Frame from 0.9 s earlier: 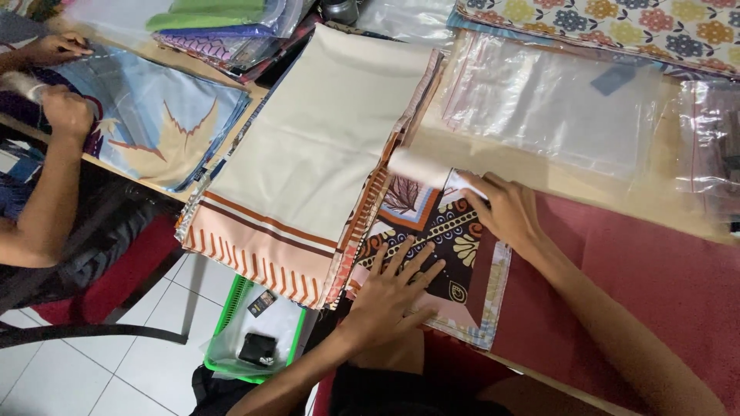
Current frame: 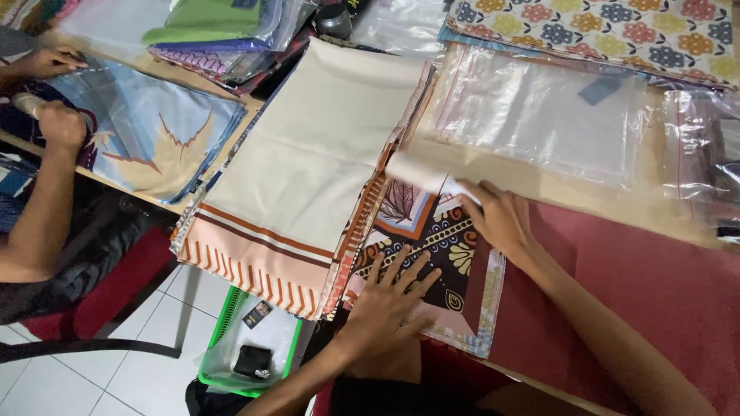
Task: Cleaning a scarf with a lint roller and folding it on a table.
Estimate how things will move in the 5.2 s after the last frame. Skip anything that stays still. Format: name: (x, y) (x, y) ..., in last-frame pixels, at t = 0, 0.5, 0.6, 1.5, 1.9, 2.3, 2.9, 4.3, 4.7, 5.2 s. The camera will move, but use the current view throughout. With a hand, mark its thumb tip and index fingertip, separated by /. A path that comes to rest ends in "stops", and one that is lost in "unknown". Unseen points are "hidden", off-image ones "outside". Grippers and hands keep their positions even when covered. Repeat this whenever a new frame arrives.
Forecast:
white-handled lint roller: (437, 181) (437, 179) (445, 173) (447, 170) (445, 172) (442, 177) (441, 182) (430, 202) stops
right hand: (464, 194)/(456, 180) (466, 192)/(459, 180) (473, 190)/(468, 175) (477, 188)/(471, 173) (475, 187)/(467, 175) (467, 189)/(464, 176) (470, 194)/(463, 181) (459, 208)/(452, 196) (463, 208)/(456, 194) (460, 209)/(452, 199)

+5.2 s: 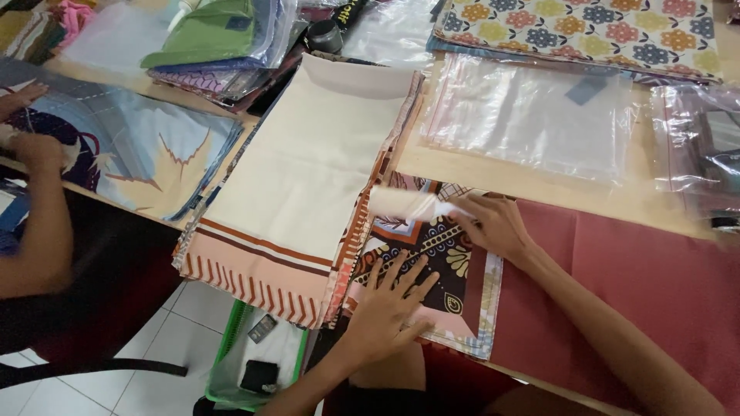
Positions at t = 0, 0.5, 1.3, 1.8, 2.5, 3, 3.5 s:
white-handled lint roller: (423, 206) (421, 210) (446, 187) (463, 185) (454, 212) (445, 206) (431, 201)
right hand: (454, 212)/(446, 203) (448, 215)/(443, 202) (479, 197)/(474, 187) (495, 204)/(483, 198) (491, 225)/(478, 215) (480, 220)/(470, 206) (462, 214)/(452, 196)

